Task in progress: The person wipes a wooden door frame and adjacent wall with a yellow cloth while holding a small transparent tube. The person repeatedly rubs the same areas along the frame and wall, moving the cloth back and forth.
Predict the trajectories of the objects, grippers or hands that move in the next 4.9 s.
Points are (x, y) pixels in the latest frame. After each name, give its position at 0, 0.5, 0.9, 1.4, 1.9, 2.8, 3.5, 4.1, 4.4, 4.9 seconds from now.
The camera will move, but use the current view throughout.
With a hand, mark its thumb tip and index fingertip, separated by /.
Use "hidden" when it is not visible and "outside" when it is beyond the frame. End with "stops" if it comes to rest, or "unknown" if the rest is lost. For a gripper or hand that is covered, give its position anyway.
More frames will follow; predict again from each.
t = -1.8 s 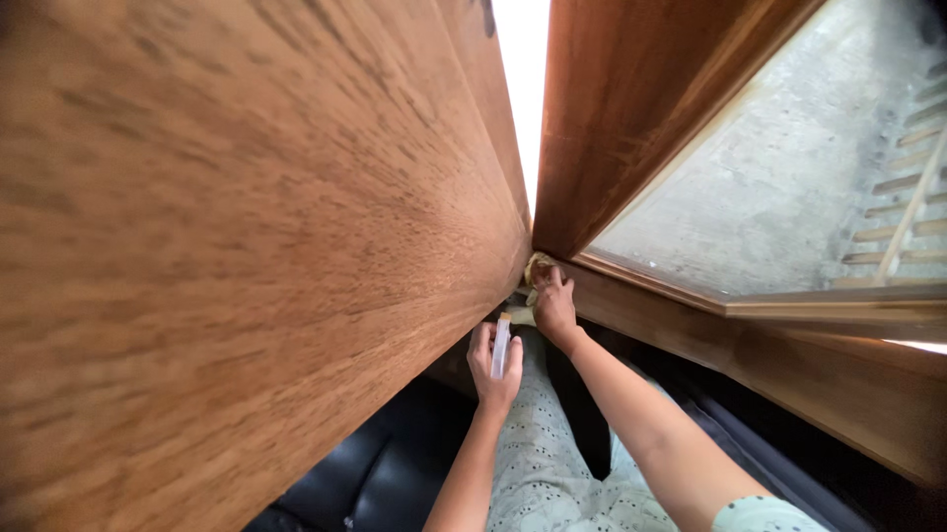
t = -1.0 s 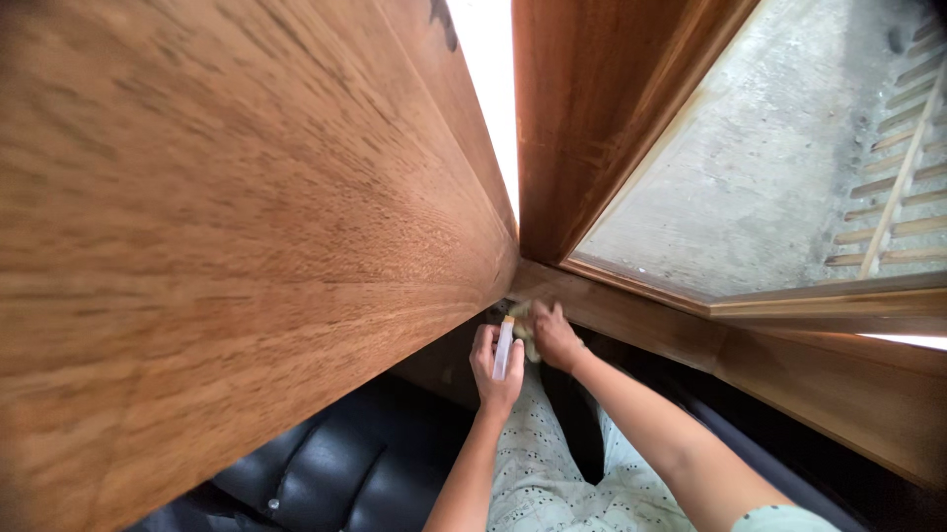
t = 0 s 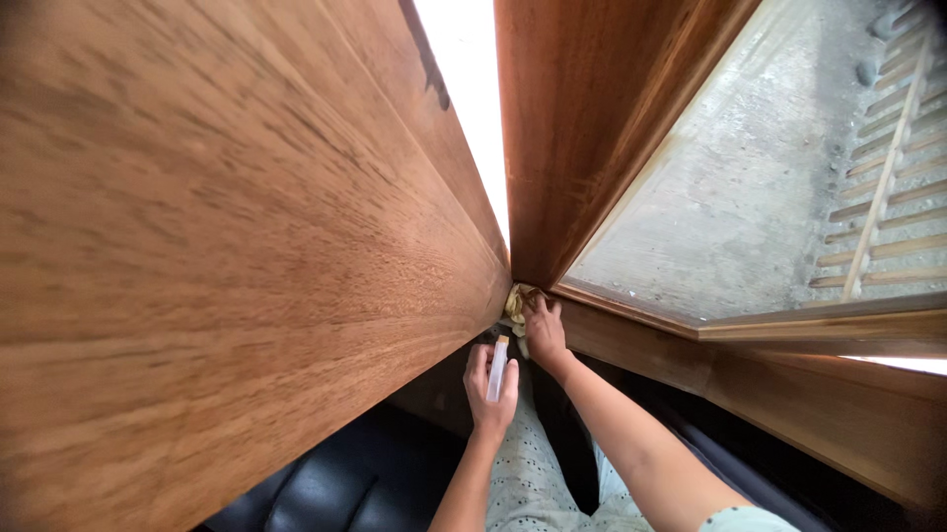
yellow cloth: (518, 307) (520, 320) (516, 340) (521, 306) (536, 352) (845, 217) outside hidden (664, 35) hidden
clear spray bottle with orange nozzle: (497, 369) (498, 372) (498, 374) (499, 375) (512, 389) (575, 413) (573, 332) (535, 378) (533, 337) (536, 274)
left hand: (513, 360)/(504, 354) (515, 364)/(506, 357) (515, 366)/(504, 360) (516, 365)/(507, 361) (532, 375)/(521, 368) (621, 383)/(594, 340) (685, 262)/(630, 234) (648, 362)/(585, 249) (633, 300)/(558, 213) (682, 185)/(591, 116)
right hand: (536, 322)/(521, 300) (546, 335)/(522, 305) (536, 350)/(514, 330) (534, 318)/(523, 300) (557, 366)/(541, 337) (837, 254)/outside outside unknown

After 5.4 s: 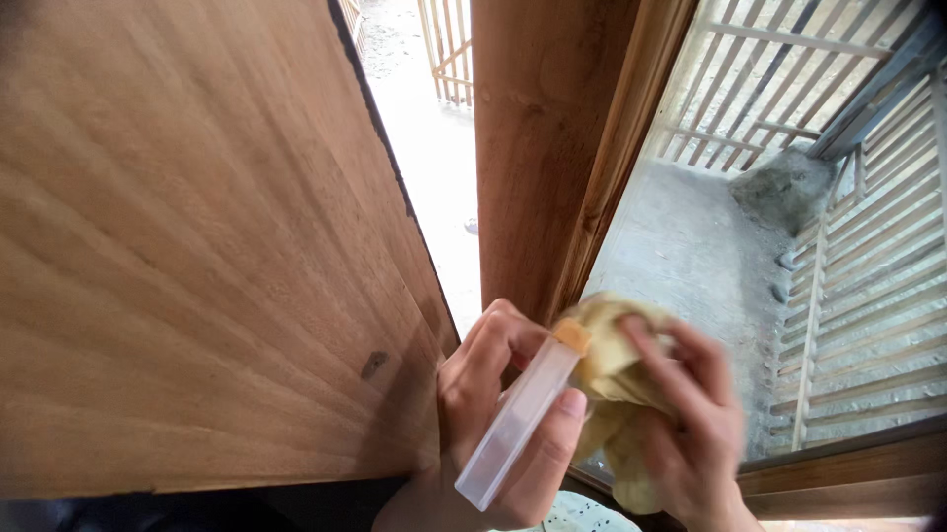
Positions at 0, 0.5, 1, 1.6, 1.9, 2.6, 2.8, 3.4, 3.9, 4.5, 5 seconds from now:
yellow cloth: (621, 369) (785, 346) (631, 193) (653, 175) (600, 291) (735, 313) (625, 305) (594, 294) (562, 386) (553, 372) (661, 419)
clear spray bottle with orange nozzle: (521, 417) (520, 380) (517, 460) (537, 457) (540, 463) (549, 446) (550, 466) (541, 469) (537, 470) (541, 461) (532, 469)
left hand: (572, 381)/(560, 360) (570, 347)/(549, 333) (554, 456)/(529, 423) (566, 462)/(546, 426) (574, 454)/(548, 417) (575, 422)/(557, 383) (574, 438)/(562, 425) (569, 446)/(556, 430) (562, 450)/(549, 436) (565, 441)/(551, 430) (558, 444)/(542, 443)
right hand: (649, 391)/(636, 327) (773, 358)/(851, 311) (648, 261)/(646, 194) (679, 236)/(662, 178) (614, 329)/(592, 290) (718, 353)/(763, 290) (624, 343)/(640, 302) (598, 329)/(589, 304) (580, 409)/(566, 382) (548, 397)/(550, 374) (656, 430)/(679, 411)

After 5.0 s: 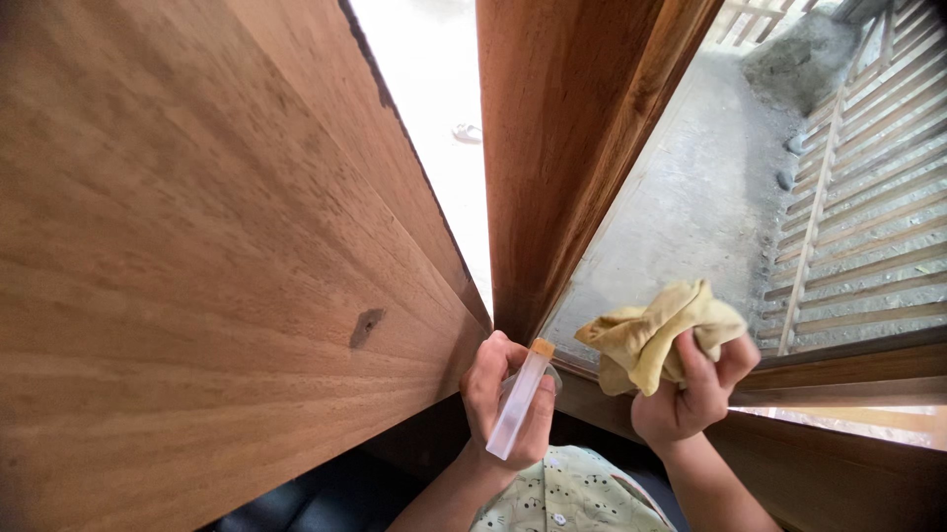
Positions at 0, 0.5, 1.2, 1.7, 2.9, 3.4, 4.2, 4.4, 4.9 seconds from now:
yellow cloth: (658, 334) (540, 297) (547, 288) (599, 276) (559, 289) (524, 325) (535, 329) (560, 304) (534, 339)
clear spray bottle with orange nozzle: (519, 399) (510, 415) (509, 409) (518, 404) (491, 406) (490, 410) (502, 402) (504, 403) (509, 391)
left hand: (545, 372)/(529, 371) (535, 390)/(517, 382) (537, 385)/(518, 380) (542, 380)/(525, 375) (508, 386)/(498, 384) (506, 391)/(496, 385) (519, 385)/(509, 378) (521, 388)/(510, 378) (526, 374)/(515, 368)
right hand: (653, 345)/(678, 324) (543, 312)/(533, 298) (562, 310)/(542, 292) (602, 307)/(608, 281) (574, 317)/(569, 299) (541, 348)/(524, 325) (553, 342)/(539, 321) (574, 327)/(564, 303) (548, 357)/(535, 331)

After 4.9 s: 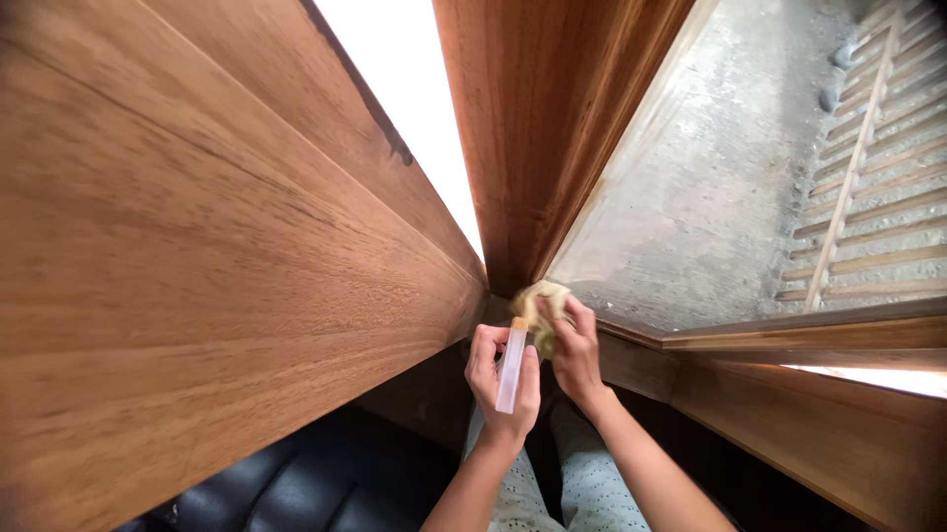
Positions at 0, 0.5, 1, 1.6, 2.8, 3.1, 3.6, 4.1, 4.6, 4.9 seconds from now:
yellow cloth: (540, 309) (613, 306) (535, 302) (537, 299) (537, 305) (548, 308) (537, 307) (536, 304) (561, 343) (568, 322)
clear spray bottle with orange nozzle: (511, 366) (504, 373) (503, 384) (507, 374) (503, 380) (504, 373) (509, 373) (511, 368) (508, 362) (502, 372)
left hand: (529, 348)/(517, 342) (518, 357)/(508, 358) (519, 368)/(509, 365) (524, 360)/(514, 353) (518, 367)/(509, 366) (519, 360)/(510, 361) (523, 361)/(514, 361) (524, 358)/(515, 356) (521, 351)/(511, 356) (514, 361)/(504, 366)
right hand: (555, 328)/(541, 301) (615, 326)/(637, 312) (547, 319)/(532, 300) (551, 315)/(532, 293) (548, 323)/(535, 302) (561, 328)/(552, 307) (548, 330)/(533, 306) (542, 323)/(526, 302) (584, 370)/(570, 335) (573, 351)/(567, 326)

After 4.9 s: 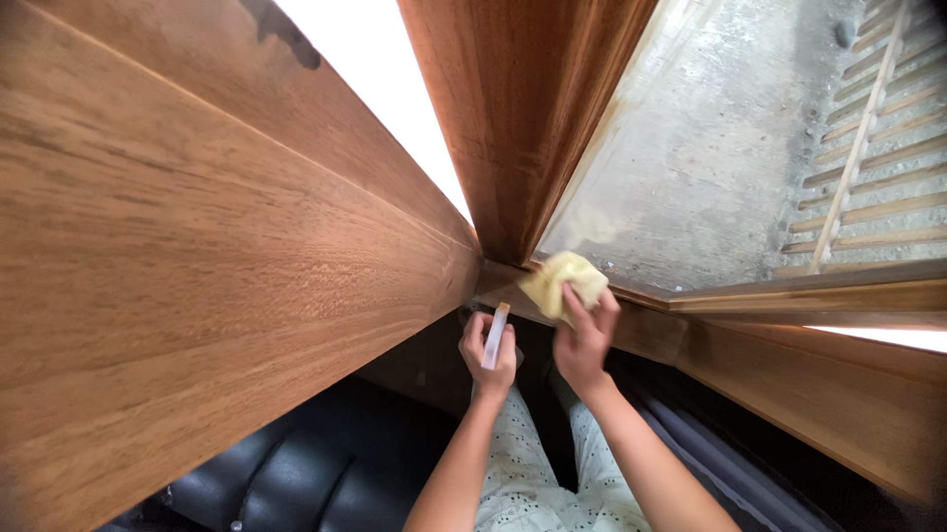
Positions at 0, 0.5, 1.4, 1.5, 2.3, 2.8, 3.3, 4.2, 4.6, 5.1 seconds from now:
yellow cloth: (562, 284) (532, 278) (542, 316) (551, 318) (535, 309) (522, 320) (521, 319) (673, 397) hidden hidden
clear spray bottle with orange nozzle: (496, 337) (492, 348) (488, 348) (488, 347) (487, 354) (486, 356) (490, 369) (579, 500) outside hidden
left hand: (508, 325)/(497, 330) (504, 334)/(497, 339) (500, 337)/(493, 341) (500, 337)/(490, 343) (500, 345)/(491, 345) (499, 347)/(490, 346) (503, 359)/(493, 359) (614, 503)/(606, 474) outside unknown
right hand: (568, 313)/(562, 287) (539, 303)/(526, 277) (562, 332)/(545, 306) (574, 336)/(556, 304) (548, 316)/(530, 294) (536, 332)/(516, 314) (536, 334)/(515, 320) (713, 428)/(704, 368) unknown

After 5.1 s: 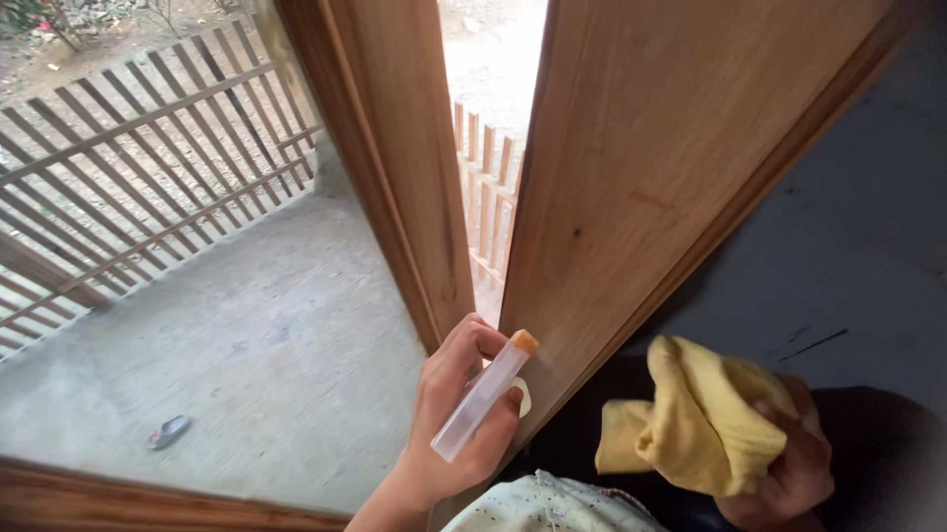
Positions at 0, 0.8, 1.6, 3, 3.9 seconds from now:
yellow cloth: (698, 420) (785, 507) (789, 242) (634, 337) (796, 202)
clear spray bottle with orange nozzle: (485, 396) (493, 393) (427, 393) (453, 373) (471, 370)
left hand: (503, 400)/(504, 368) (524, 400)/(509, 312) (470, 382)/(468, 352) (492, 374)/(490, 341) (503, 372)/(498, 338)
right hand: (704, 453)/(774, 386) (755, 481)/(881, 465) (677, 337)/(758, 268) (582, 398)/(556, 358) (677, 285)/(665, 237)

